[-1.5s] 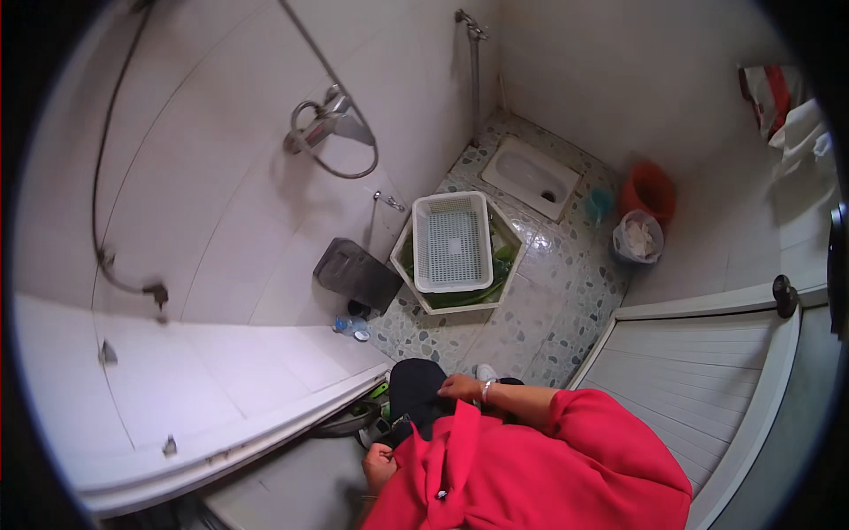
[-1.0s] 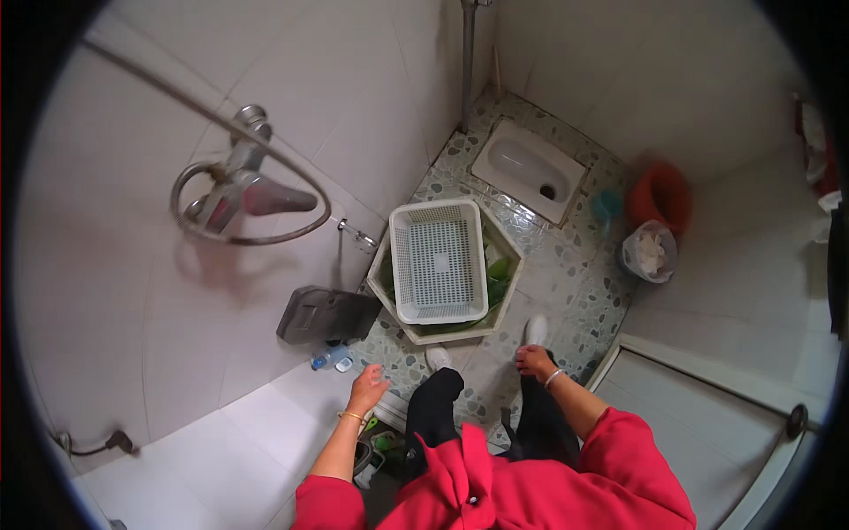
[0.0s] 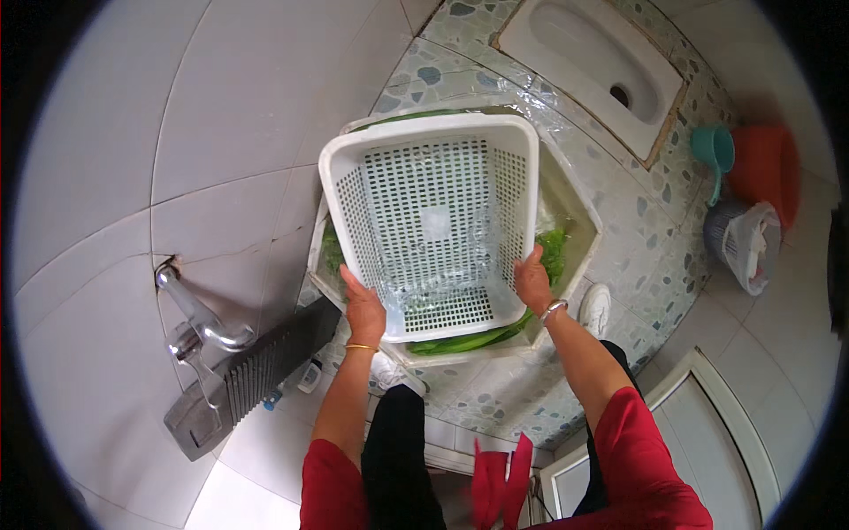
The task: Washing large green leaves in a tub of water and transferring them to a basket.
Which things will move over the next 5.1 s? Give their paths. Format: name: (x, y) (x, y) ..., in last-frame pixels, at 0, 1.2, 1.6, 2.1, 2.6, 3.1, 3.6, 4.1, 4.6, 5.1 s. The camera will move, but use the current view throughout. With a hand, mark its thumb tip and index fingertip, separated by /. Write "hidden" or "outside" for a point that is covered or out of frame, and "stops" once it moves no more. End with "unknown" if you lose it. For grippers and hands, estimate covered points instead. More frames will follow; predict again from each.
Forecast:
white perforated plastic basket: (432, 225) (580, 286) (629, 229) (658, 236) (644, 239) (635, 244) (667, 240) (667, 235) (655, 240) (650, 229)
bunch of large green leaves: hidden hidden hidden hidden hidden hidden (502, 318) (549, 364) (567, 347) (578, 351)
left hand: (372, 288)/(338, 265) (437, 356)/(415, 315) (472, 282)/(442, 245) (487, 297)/(476, 287) (488, 296)/(498, 289) (502, 280)/(507, 274) (490, 339)/(499, 334) (526, 401)/(537, 387) (527, 394)/(558, 391) (555, 445)/(560, 415)
right hand: (516, 262)/(528, 246) (659, 373)/(651, 344) (659, 334)/(658, 311) (674, 326)/(669, 304) (663, 321)/(657, 302) (659, 323)/(650, 304) (685, 326)/(685, 309) (698, 329)/(700, 308) (693, 335)/(695, 314) (689, 332)/(688, 310)

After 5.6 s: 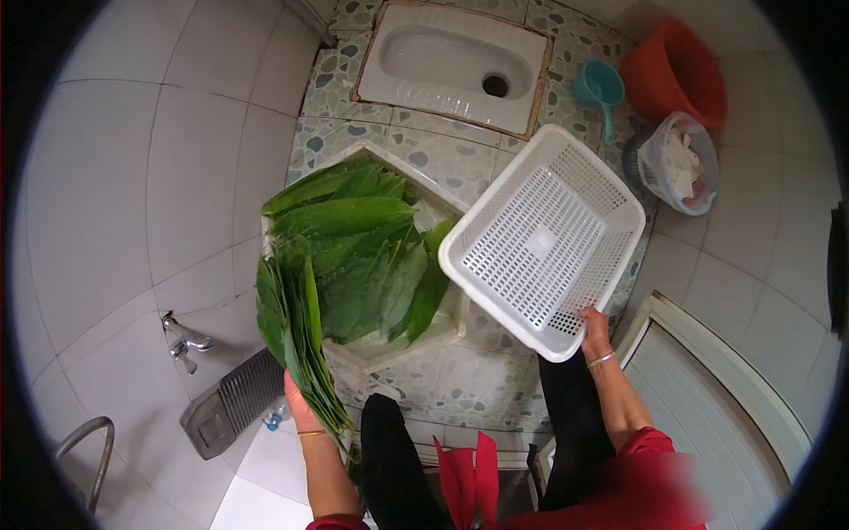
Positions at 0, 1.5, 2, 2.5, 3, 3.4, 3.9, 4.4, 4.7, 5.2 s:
white perforated plastic basket: (541, 242) (463, 268) stops
bunch of large green leaves: (299, 338) (297, 368) (267, 321) (255, 312) (259, 309) (252, 310) (267, 346) (310, 417) (330, 422) (361, 454)
chrome tap lever handle: (183, 358) (183, 358) (185, 372) (177, 351) (178, 349) (176, 349) (165, 361) (163, 377) (163, 377) (183, 373)
left hand: (292, 360)/(301, 360) (274, 380)/(281, 368) (190, 383)/(180, 373) (169, 349)/(173, 352) (170, 348)/(174, 351) (170, 347)/(174, 350) (164, 364)/(156, 354) (293, 447)/(283, 421) (193, 398)/(162, 385) (184, 396)/(181, 387)
right hand: (581, 313)/(579, 298) (294, 388)/(296, 381) (255, 329)/(254, 329) (244, 321)/(241, 321) (246, 321)/(242, 321) (240, 322)/(237, 322) (253, 367)/(248, 365) (310, 453)/(308, 436) (336, 472)/(333, 451) (362, 498)/(358, 472)

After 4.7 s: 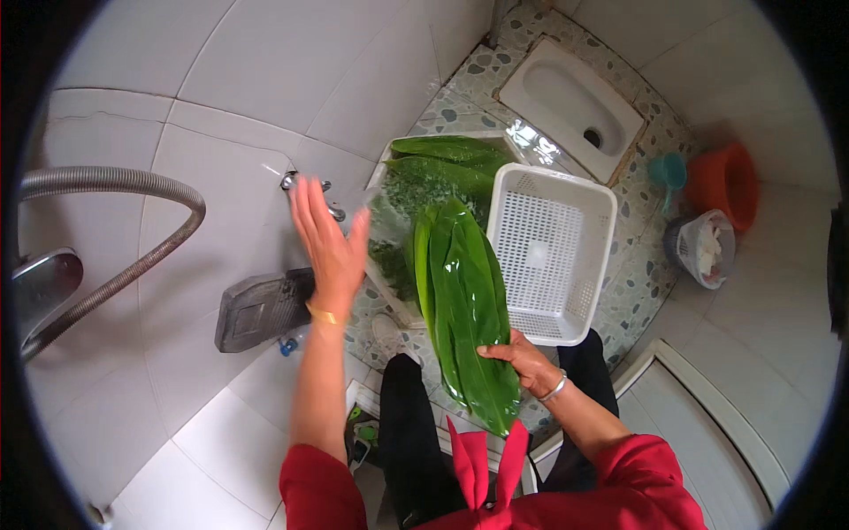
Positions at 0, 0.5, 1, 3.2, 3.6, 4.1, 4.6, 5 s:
bunch of large green leaves: (464, 311) (495, 344) (485, 322) (544, 258) stops
chrome tap lever handle: (322, 189) (312, 209) (313, 217) stops
left hand: (371, 220)/(330, 190) (338, 219)/(336, 210) (451, 313)/(447, 301) (451, 273)/(445, 266) (414, 275)/(400, 275) (425, 278)/(415, 276) (407, 270)/(414, 268) (417, 268)/(422, 268)
right hand: (483, 350)/(476, 333) (516, 373)/(503, 354) (506, 356)/(500, 334) (442, 250)/(453, 237) (430, 253)/(451, 242) (429, 255)/(443, 257) (430, 253)/(442, 251) (421, 256)/(437, 258)

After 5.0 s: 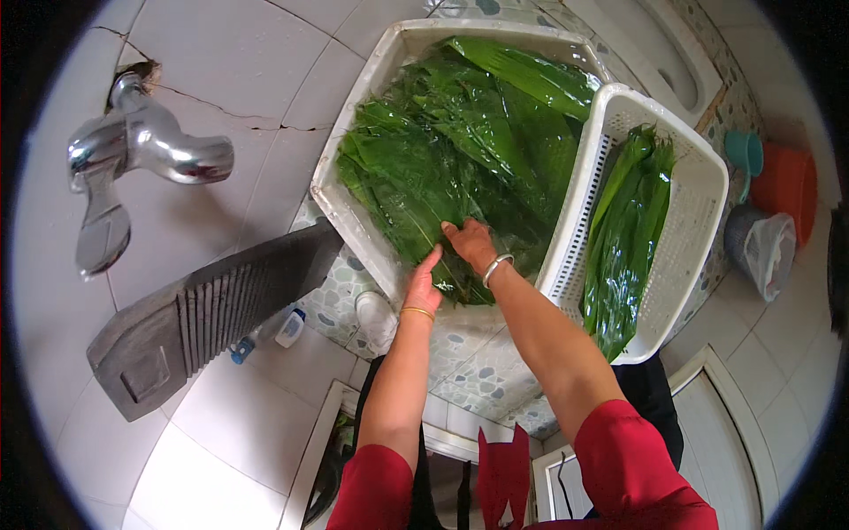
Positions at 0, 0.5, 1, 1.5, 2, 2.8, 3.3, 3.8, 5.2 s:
thick bunch of large green leaves: (411, 205) (459, 336) (463, 340) (495, 318) (486, 362) (523, 344) (448, 346) (440, 237) (369, 173)
chrome tap lever handle: (101, 212) (101, 212) (101, 212) (101, 212) (101, 212) (101, 212) (101, 212) (101, 212) (210, 124)
left hand: (435, 247)/(440, 243) (429, 323)/(434, 302) (473, 411)/(456, 361) (422, 294)/(440, 274) (428, 355)/(424, 296) (440, 336)/(434, 285) (224, 307)/(289, 248) outside/(162, 440) unknown
right hand: (440, 225)/(465, 226) (464, 276)/(460, 280) (485, 279)/(472, 286) (522, 329)/(507, 322) (498, 399)/(491, 348) (535, 351)/(514, 304) (447, 334)/(429, 310) (438, 259)/(419, 247) (392, 149)/(380, 150)

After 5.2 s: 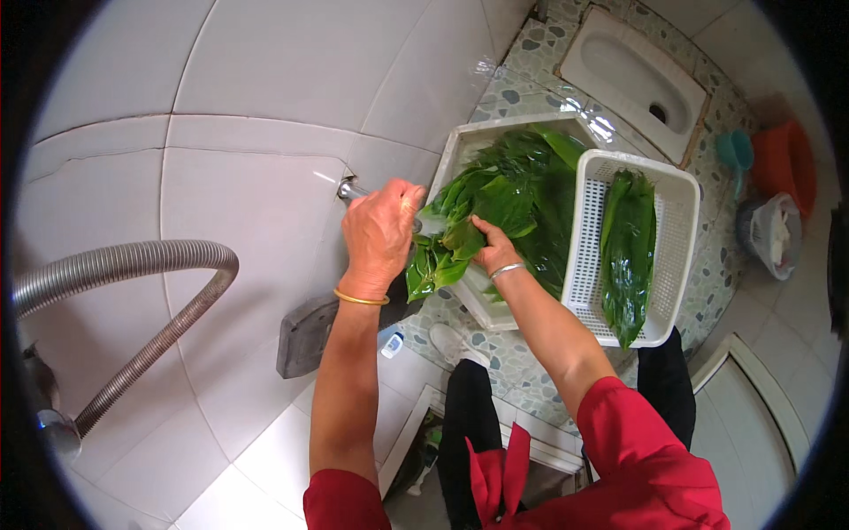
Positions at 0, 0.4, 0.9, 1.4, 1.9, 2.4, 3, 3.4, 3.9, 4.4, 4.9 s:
thick bunch of large green leaves: (464, 228) (463, 225) (479, 209) (463, 215) (463, 234) (488, 254) (523, 288) (527, 307) (610, 287) (657, 246) (549, 309)
chrome tap lever handle: (395, 207) (400, 200) (399, 200) (394, 196) (397, 197) (390, 228) stops
single long green leaf: hidden hidden hidden hidden hidden hidden hidden (492, 432) (509, 375) (596, 246) hidden
left hand: (418, 190)/(410, 195) (417, 181)/(410, 189) (415, 185)/(408, 193) (411, 178)/(405, 186) (413, 182)/(409, 191) (430, 269)/(429, 261) (413, 292)/(393, 260) (503, 388)/(502, 368) (505, 392)/(501, 370) (605, 266)/(595, 250) (526, 304)/(545, 288)
right hand: (472, 216)/(466, 216) (490, 198)/(471, 187) (499, 187)/(479, 176) (483, 193)/(464, 183) (473, 210)/(453, 209) (517, 241)/(501, 231) (560, 301)/(547, 291) (568, 325)/(548, 321) (642, 341)/(635, 319) (688, 319)/(681, 284) (582, 343)/(569, 322)

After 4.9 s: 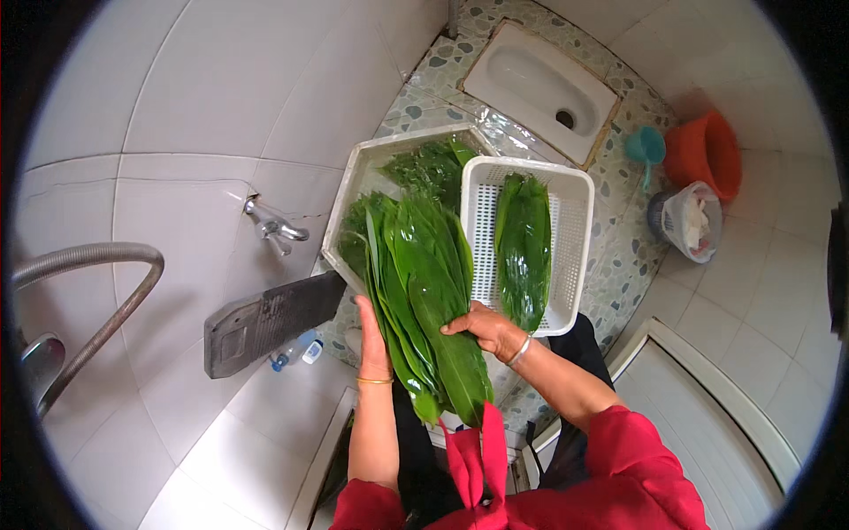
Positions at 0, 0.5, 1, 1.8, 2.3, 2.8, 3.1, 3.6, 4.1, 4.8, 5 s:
thick bunch of large green leaves: (424, 305) (409, 333) (409, 306) (509, 246) (516, 247) stops
single broad green leaf: hidden hidden hidden (380, 269) (380, 269) (380, 269) (380, 269) (371, 266) (371, 257) (359, 261) (354, 256)
left hand: (382, 296)/(402, 283) (379, 339)/(383, 325) (397, 334)/(392, 313) (493, 275)/(475, 254) (459, 282)/(441, 270) (475, 292)/(464, 279) (420, 294)/(411, 303) (389, 282)/(385, 287) (379, 277)/(374, 277) (343, 284)/(343, 276) (337, 278)/(337, 268)
right hand: (444, 329)/(435, 313) (412, 347)/(404, 337) (426, 337)/(420, 326) (516, 282)/(518, 270) (548, 276)/(562, 267) (575, 289)/(578, 280) (555, 267)/(563, 257) (419, 275)/(425, 263) (423, 272)/(430, 256) (396, 285)/(383, 257) (391, 291)/(378, 264)

